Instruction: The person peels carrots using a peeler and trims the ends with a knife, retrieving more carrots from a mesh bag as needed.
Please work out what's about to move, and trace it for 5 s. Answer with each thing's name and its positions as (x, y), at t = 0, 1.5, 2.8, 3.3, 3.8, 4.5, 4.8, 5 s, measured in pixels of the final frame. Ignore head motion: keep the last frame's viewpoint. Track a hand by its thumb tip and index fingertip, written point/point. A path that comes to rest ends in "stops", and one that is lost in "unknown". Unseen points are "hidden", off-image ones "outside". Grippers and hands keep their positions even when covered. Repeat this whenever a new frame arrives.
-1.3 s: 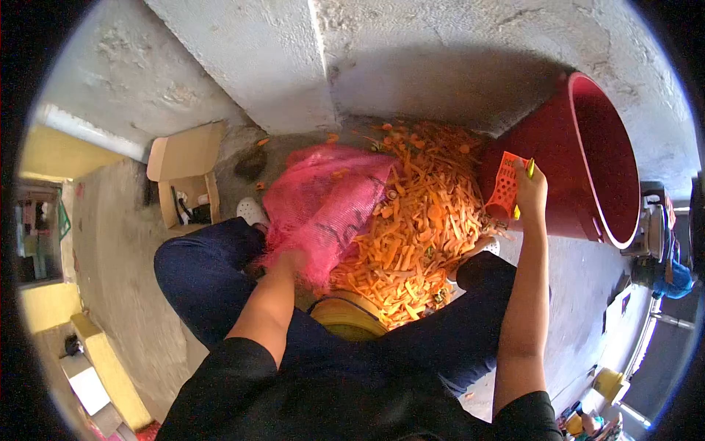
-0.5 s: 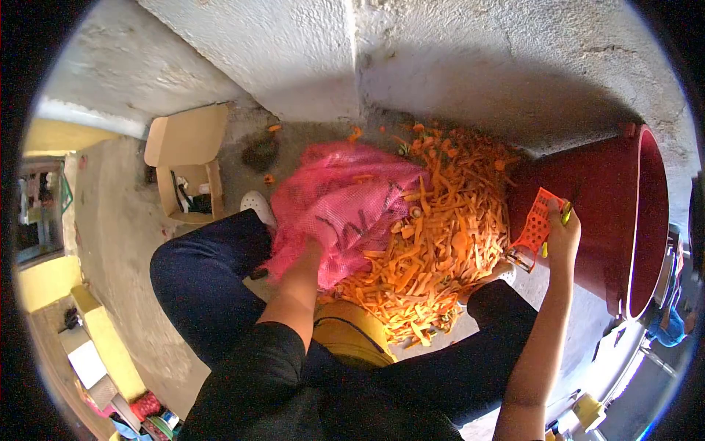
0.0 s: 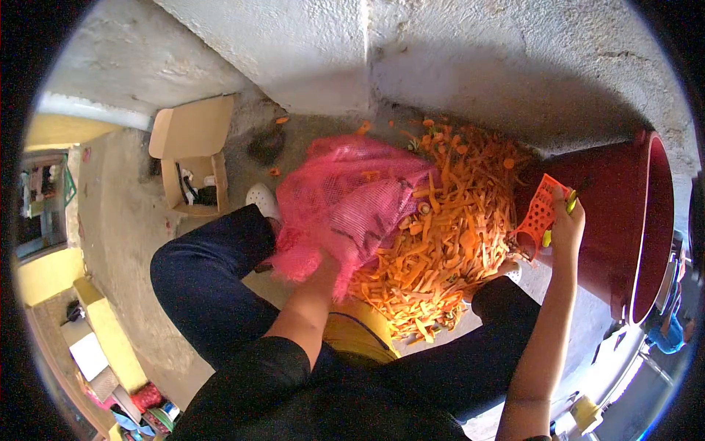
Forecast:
orange plastic grater-peeler: (539, 214) (528, 213) (525, 220) (526, 225) (529, 226) (528, 303) (489, 368) (423, 407)
small yellow-handled knife: (572, 203) (558, 200) (555, 207) (555, 215) (559, 215) (566, 294) (529, 364) (479, 411)
carrot: hidden hidden hidden hidden hidden (322, 366) (350, 374) (377, 376)
pink mesh bag: (347, 204) (346, 204) (347, 202) (349, 201) (344, 212) (331, 295) stops
left hand: (352, 225)/(350, 221) (310, 205)/(305, 206) (309, 213)/(302, 214) (311, 214)/(303, 216) (326, 232)/(318, 234) (314, 353)/(345, 356) (348, 356)/(380, 368) (379, 361)/(409, 366)
right hand: (557, 188)/(552, 197) (542, 188)/(540, 195) (539, 196)/(537, 203) (540, 204)/(539, 214) (546, 206)/(548, 213) (551, 285)/(542, 272) (508, 359)/(504, 338) (429, 406)/(442, 390)

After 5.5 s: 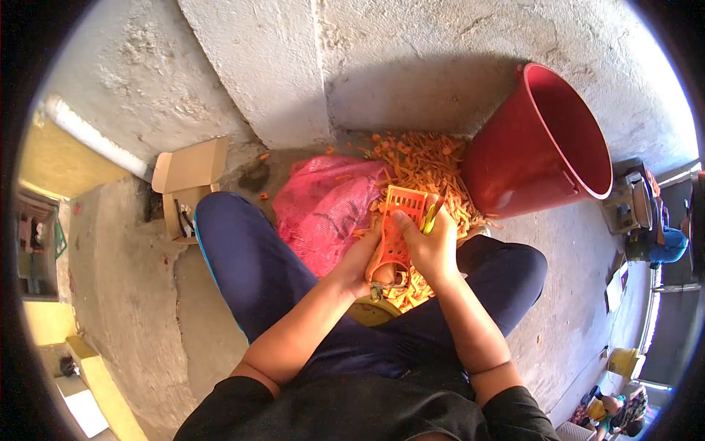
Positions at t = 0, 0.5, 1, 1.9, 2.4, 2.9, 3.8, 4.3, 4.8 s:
orange plastic grater-peeler: (397, 230) (453, 174) (441, 197) (392, 229) (445, 185) (449, 196) (442, 186) (446, 193) (405, 220)
small yellow-handled knife: (431, 218) (484, 173) (475, 194) (424, 221) (473, 184) (479, 194) (471, 185) (479, 196) (435, 216)
carrot: (387, 256) (399, 260) (377, 243) (382, 255) (394, 260) (379, 250) (392, 263) (386, 252) (388, 265)
left hand: (388, 227)/(407, 227) (395, 236)/(417, 261) (375, 219)/(396, 234) (381, 223)/(399, 226) (390, 236)/(408, 253) (377, 228)/(392, 240) (391, 238)/(406, 257) (384, 234)/(400, 249) (392, 238)/(404, 249)
right hand: (396, 215)/(406, 200) (460, 159)/(471, 164) (445, 183)/(450, 180) (395, 213)/(404, 209) (455, 170)/(466, 173) (456, 181)/(458, 180) (450, 171)/(460, 175) (455, 180)/(460, 184) (416, 200)/(427, 200)

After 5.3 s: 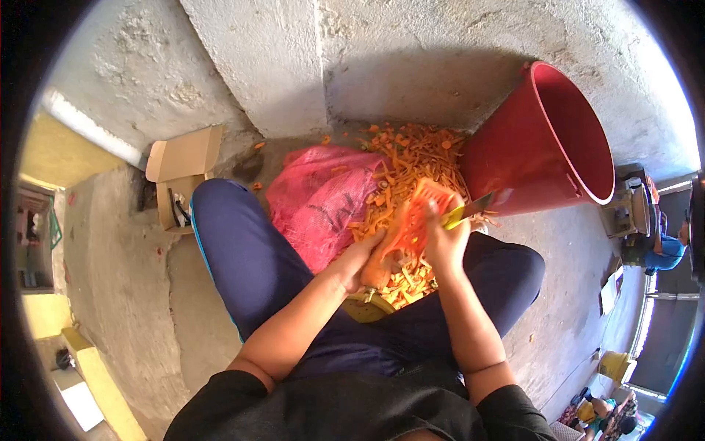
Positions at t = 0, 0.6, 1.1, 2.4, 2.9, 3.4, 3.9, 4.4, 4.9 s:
orange plastic grater-peeler: (416, 219) (470, 176) (391, 233) (430, 203) (389, 230) (443, 188) (453, 194) (382, 236) (478, 178)
small yellow-handled knife: (456, 215) (497, 182) (429, 226) (468, 204) (422, 221) (475, 190) (492, 193) (412, 224) (507, 184)
carrot: (384, 251) (393, 264) (377, 256) (381, 245) (379, 257) (390, 258) (381, 250) (377, 261) (391, 265)
left hand: (380, 229)/(400, 242) (386, 241)/(400, 262) (376, 225)/(397, 229) (371, 227)/(393, 236) (375, 227)/(395, 234) (389, 234)/(408, 251) (379, 234)/(396, 240) (375, 226)/(392, 232) (386, 242)/(405, 256)
right hand: (426, 202)/(429, 205) (482, 165)/(490, 166) (398, 214)/(406, 212) (444, 189)/(445, 192) (398, 209)/(409, 210) (460, 169)/(462, 171) (470, 176)/(471, 187) (386, 216)/(397, 216) (494, 166)/(496, 171)

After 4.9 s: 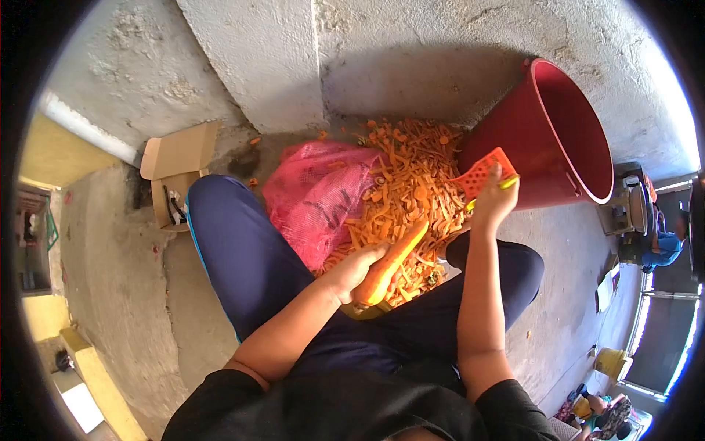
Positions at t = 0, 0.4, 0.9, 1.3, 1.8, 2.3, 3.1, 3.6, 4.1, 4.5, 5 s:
orange plastic grater-peeler: (478, 176) (400, 227) (427, 197) (423, 211) (420, 205) (424, 212) (437, 191) (438, 202) (384, 234) (390, 227) (439, 194)
small yellow-handled knife: (507, 183) (442, 224) (455, 195) (463, 213) (453, 205) (464, 214) (466, 191) (475, 200) (420, 224) (425, 218) (467, 190)
carrot: (389, 265) (373, 250) (381, 266) (377, 258) (377, 267) (378, 254) (384, 265) (374, 247) (373, 259) (371, 261) (385, 267)
left hand: (384, 242)/(403, 256) (375, 226)/(394, 237) (381, 237)/(403, 254) (377, 230)/(396, 244) (382, 235)/(396, 252) (373, 227)/(393, 238) (385, 238)/(401, 256) (395, 251)/(393, 231) (372, 226)/(393, 228) (376, 226)/(398, 231) (380, 241)/(396, 261)
right hand: (494, 165)/(496, 170) (413, 208)/(415, 209) (438, 182)/(447, 186) (435, 195)/(437, 201) (432, 188)/(440, 193) (439, 194)/(438, 199) (451, 175)/(459, 180) (454, 183)/(452, 186) (393, 213)/(399, 212) (403, 204)/(417, 212) (451, 175)/(458, 181)

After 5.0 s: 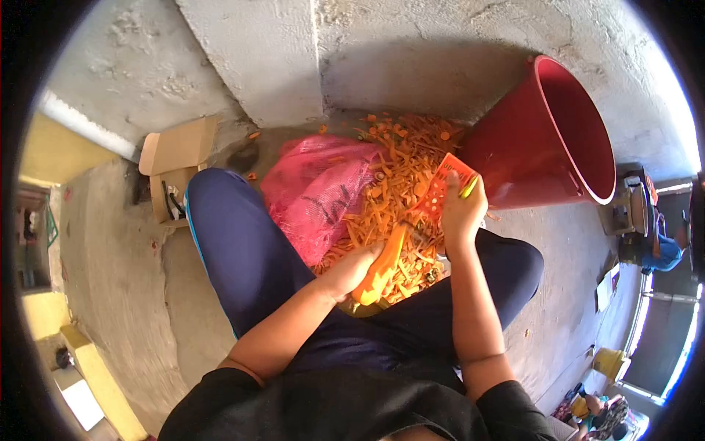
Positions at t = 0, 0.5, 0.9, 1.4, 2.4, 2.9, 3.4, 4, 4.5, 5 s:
orange plastic grater-peeler: (438, 192) (472, 187) (436, 196) (385, 225) (425, 238) (411, 255) (414, 259) (373, 261) (405, 224) (401, 257)
small yellow-handled knife: (468, 187) (506, 191) (477, 194) (416, 218) (428, 213) (405, 231) (399, 230) (386, 226) (425, 199) (399, 222)
carrot: (382, 266) (376, 236) (369, 237) (372, 255) (372, 229) (371, 234) (387, 248) (360, 222) (380, 230) (363, 211)
left hand: (377, 239)/(395, 259) (396, 257)/(391, 228) (366, 219)/(390, 228) (367, 222)/(388, 229) (383, 238)/(378, 244) (365, 216)/(372, 245) (392, 248)/(372, 264) (356, 208)/(368, 201) (377, 247)/(372, 225) (380, 226)/(365, 212)
right hand: (452, 172)/(458, 179) (494, 169)/(491, 173) (454, 178)/(452, 182) (398, 203)/(407, 204) (418, 221)/(421, 212) (398, 243)/(400, 232) (397, 240)/(397, 227) (367, 233)/(357, 232) (406, 207)/(401, 209) (388, 225)/(390, 225)

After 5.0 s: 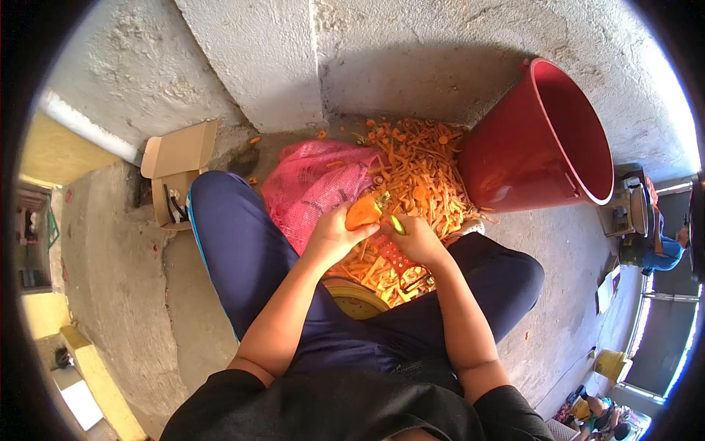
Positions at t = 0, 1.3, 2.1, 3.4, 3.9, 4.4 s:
orange plastic grater-peeler: (398, 258) (399, 261) (399, 264) (458, 216) (458, 174) (438, 165)
small yellow-handled knife: (395, 224) (393, 228) (396, 231) (468, 187) (469, 149) (446, 142)
carrot: (361, 214) (367, 224) (374, 233) (567, 133) hidden hidden
left hand: (377, 228)/(362, 214) (384, 240)/(372, 223) (383, 256)/(377, 232) (318, 164)/(310, 167) (282, 223)/(285, 222) (327, 206)/(332, 204)
right hand: (385, 227)/(387, 227) (384, 232)/(388, 233) (387, 240)/(389, 238) (461, 186)/(465, 198) (457, 147)/(463, 160) (433, 139)/(441, 151)

